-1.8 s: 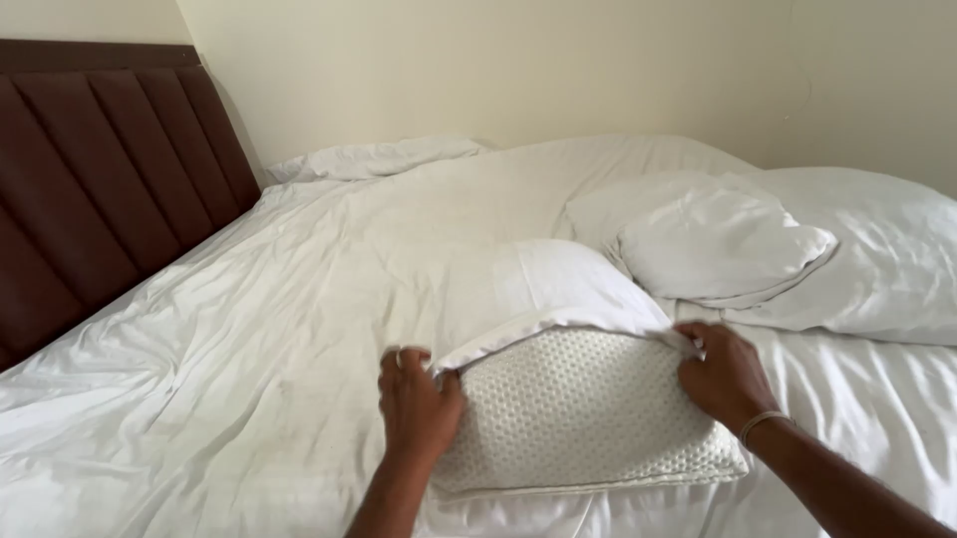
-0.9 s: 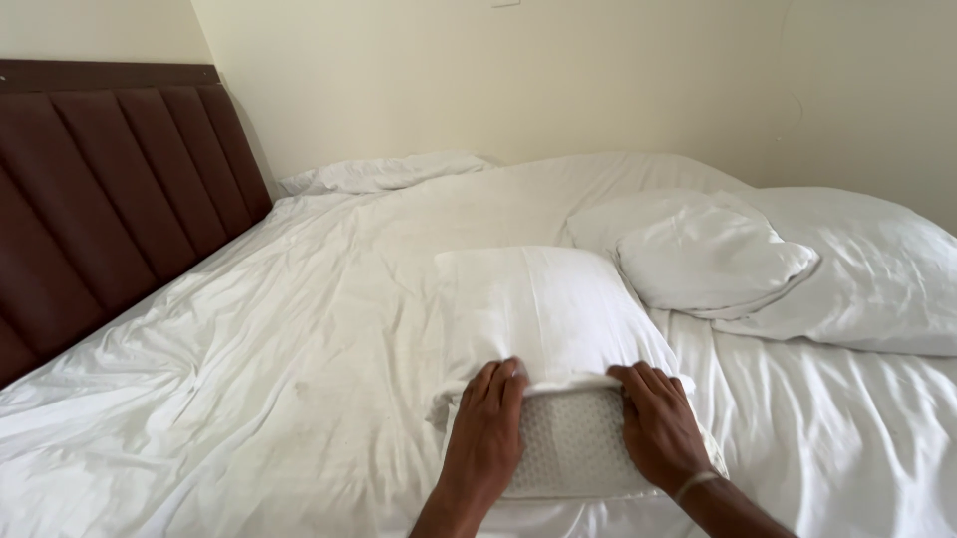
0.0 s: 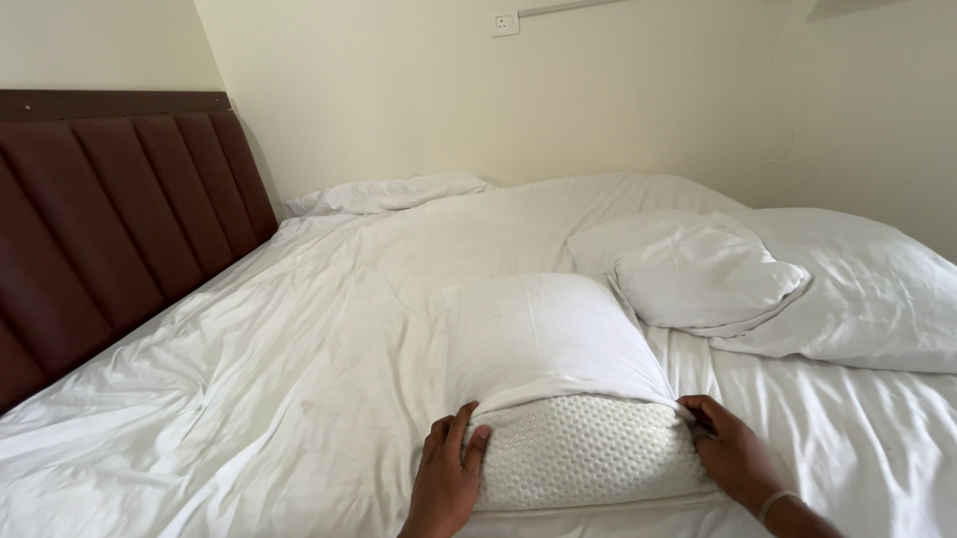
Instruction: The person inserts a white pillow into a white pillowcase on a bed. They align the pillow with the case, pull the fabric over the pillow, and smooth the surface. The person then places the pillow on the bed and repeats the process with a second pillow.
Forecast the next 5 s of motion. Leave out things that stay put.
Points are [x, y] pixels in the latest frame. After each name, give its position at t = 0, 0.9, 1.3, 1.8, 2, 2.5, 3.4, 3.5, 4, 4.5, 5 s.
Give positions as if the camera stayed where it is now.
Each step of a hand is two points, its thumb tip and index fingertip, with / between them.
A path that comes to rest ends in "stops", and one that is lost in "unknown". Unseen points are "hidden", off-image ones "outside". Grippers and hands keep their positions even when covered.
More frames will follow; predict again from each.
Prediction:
white dimpled pillow: [585, 447] [575, 434] [576, 473] [577, 476] [576, 476] [575, 473] [576, 500] [576, 496] stops
white pillowcase: [550, 339] [549, 331] [553, 363] [554, 361] [552, 362] [549, 355] [550, 375] [552, 376] [548, 376] [553, 374] [556, 369]
left hand: [483, 427]/[471, 403] [454, 430]/[458, 425] [436, 488]/[433, 480] [440, 487]/[434, 480] [440, 489]/[434, 481] [438, 475]/[433, 467] [549, 484]/[538, 458] [546, 478]/[529, 457] [469, 491]/[457, 457] [468, 493]/[460, 480] [519, 494]/[500, 438]
right hand: [694, 431]/[680, 405] [690, 422]/[675, 404] [698, 464]/[689, 448] [699, 457]/[691, 444] [698, 457]/[689, 445] [697, 449]/[691, 437] [610, 490]/[602, 456] [611, 487]/[609, 452] [658, 470]/[669, 454] [665, 490]/[673, 473] [627, 491]/[634, 443]

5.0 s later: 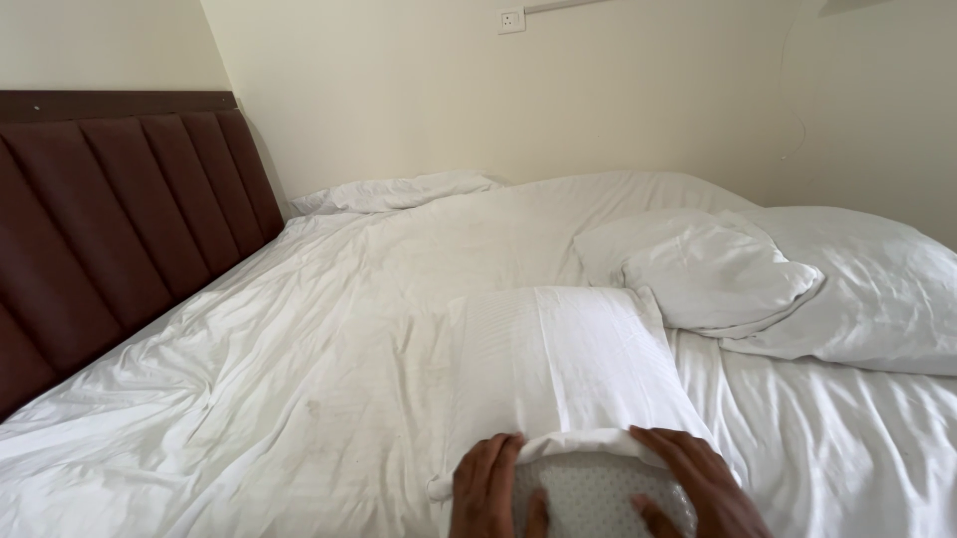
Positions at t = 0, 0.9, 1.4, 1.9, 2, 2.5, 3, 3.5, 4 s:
white dimpled pillow: [592, 493] [592, 521] [585, 487] [579, 378] [577, 388] [579, 438] [590, 457] [582, 452] [579, 454]
white pillowcase: [568, 369] [570, 388] [567, 370] [561, 248] [557, 257] [560, 326] [563, 339] stops
left hand: [532, 498]/[512, 440] [538, 510]/[516, 484] unknown
right hand: [643, 494]/[649, 445] [645, 517]/[642, 487] [663, 461]/[671, 427] [653, 354]/[657, 305] [649, 365]/[654, 321] [710, 432]/[694, 411] [723, 423]/[700, 417] [691, 419]/[694, 384] [659, 445]/[665, 408]

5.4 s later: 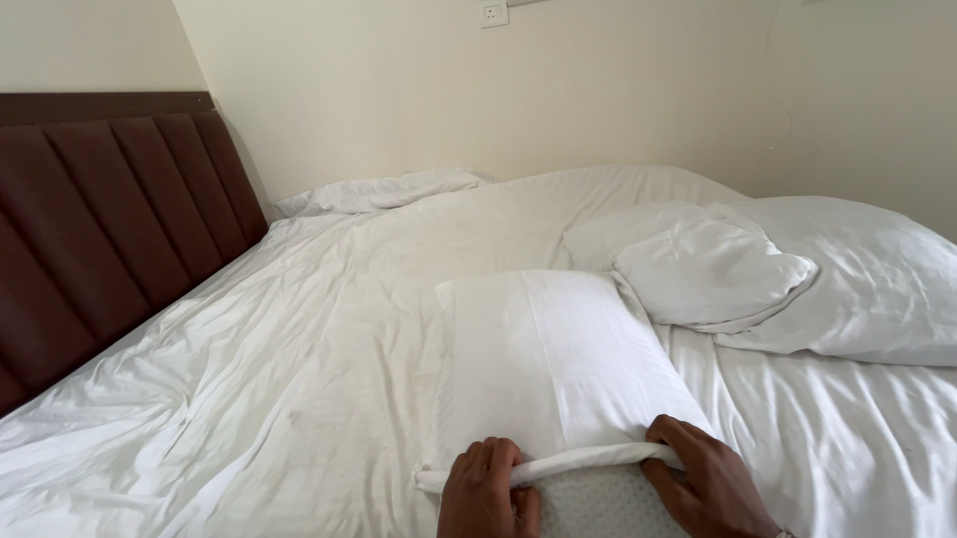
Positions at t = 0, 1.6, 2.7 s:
white dimpled pillow: [589, 501] [579, 442] [575, 481]
white pillowcase: [553, 369] [554, 336] [555, 352]
right hand: [644, 462]/[647, 440] [689, 435]/[686, 417] [651, 453]/[664, 427]

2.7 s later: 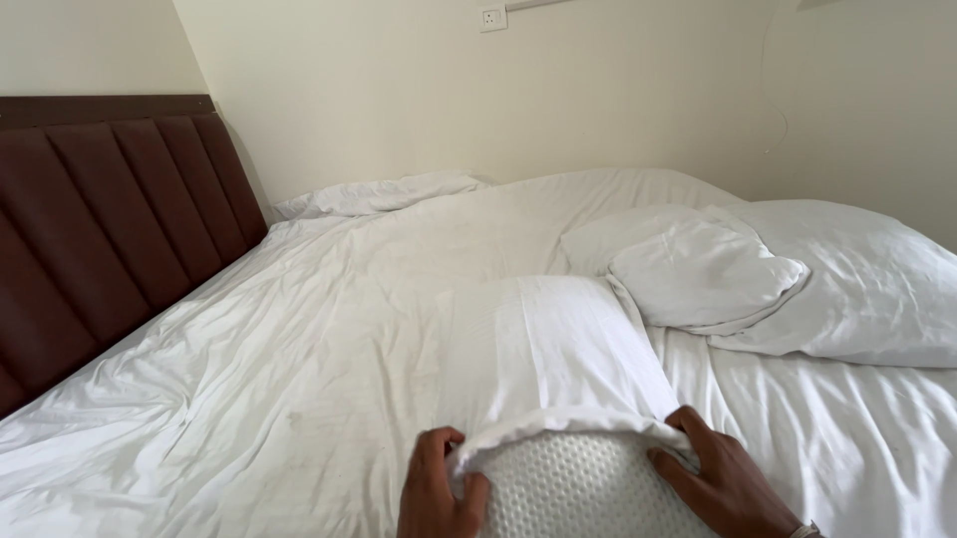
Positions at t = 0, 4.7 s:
left hand: [471, 474]/[458, 443] [489, 509]/[482, 488]
right hand: [647, 454]/[659, 428] [686, 463]/[658, 415]

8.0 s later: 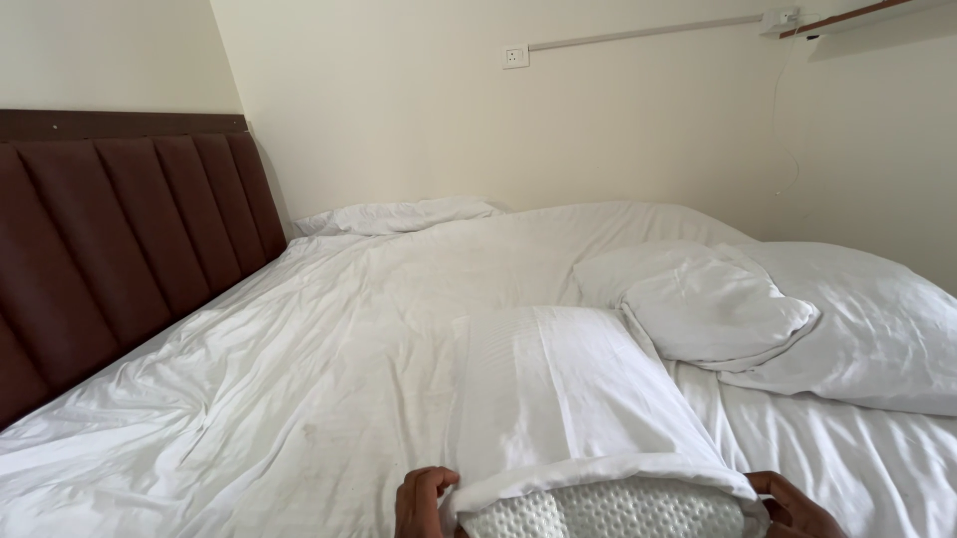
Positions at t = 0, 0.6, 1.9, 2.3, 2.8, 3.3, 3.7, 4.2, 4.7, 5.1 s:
white dimpled pillow: [606, 510] [615, 519] [611, 527] [607, 531] [612, 528] [612, 533] outside outside outside outside
left hand: [460, 513]/[452, 478] [499, 521]/[475, 500] [503, 524]/[479, 506] [502, 525]/[477, 507] [513, 523]/[506, 472] [525, 513]/[534, 491] [536, 510]/[540, 499] [550, 531]/[538, 512] outside/[496, 526] [465, 530]/[461, 526]
right hand: [746, 512]/[740, 481] [737, 517]/[737, 496] [736, 520]/[719, 496] [724, 530]/[709, 501] [702, 512]/[700, 454] [690, 507]/[668, 478] [684, 505]/[668, 489] outside/[667, 514] outside/[702, 524] [733, 527]/[735, 489]

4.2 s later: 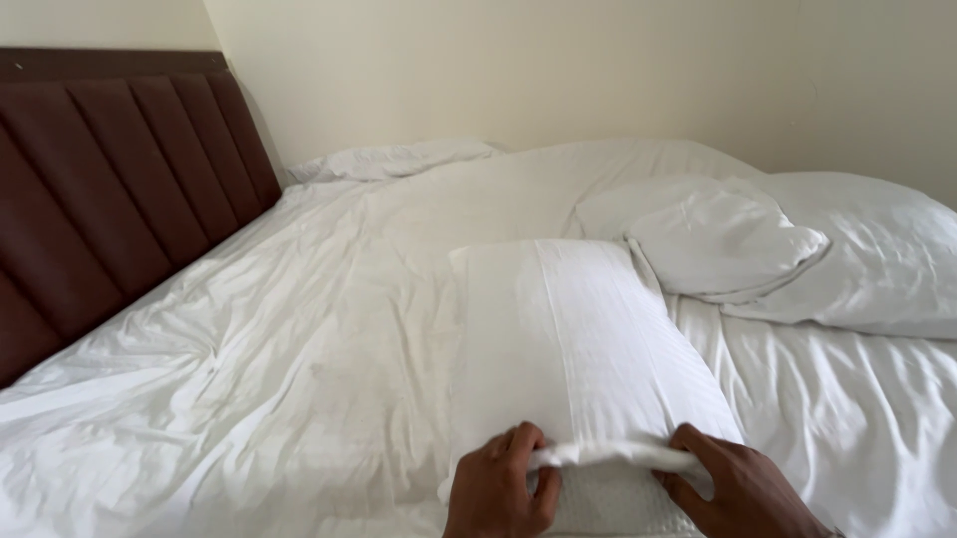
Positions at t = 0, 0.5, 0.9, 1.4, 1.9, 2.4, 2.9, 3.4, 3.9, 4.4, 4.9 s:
white dimpled pillow: [607, 495] [601, 487] [590, 483] [588, 468] [589, 482] [593, 483] [587, 512] [577, 456] [571, 433] [581, 434] [586, 453]
white pillowcase: [574, 350] [569, 357] [559, 357] [571, 346] [575, 354] [575, 351] [572, 366] [568, 338] [560, 332] [569, 336] [568, 340]
left hand: [548, 470]/[536, 453] [522, 485]/[497, 467] [468, 471]/[464, 468] [451, 488]/[462, 446] [475, 497]/[462, 458] [507, 497]/[502, 450] [501, 507]/[488, 473] [511, 467]/[508, 378] [493, 439]/[486, 368] [484, 447]/[464, 404] [454, 443]/[454, 418]
right hand: [662, 476]/[663, 451] [690, 475]/[697, 458] [727, 460]/[730, 425] [684, 471]/[692, 412] [693, 477]/[692, 435] [658, 481]/[650, 434] [667, 500]/[655, 462] unknown

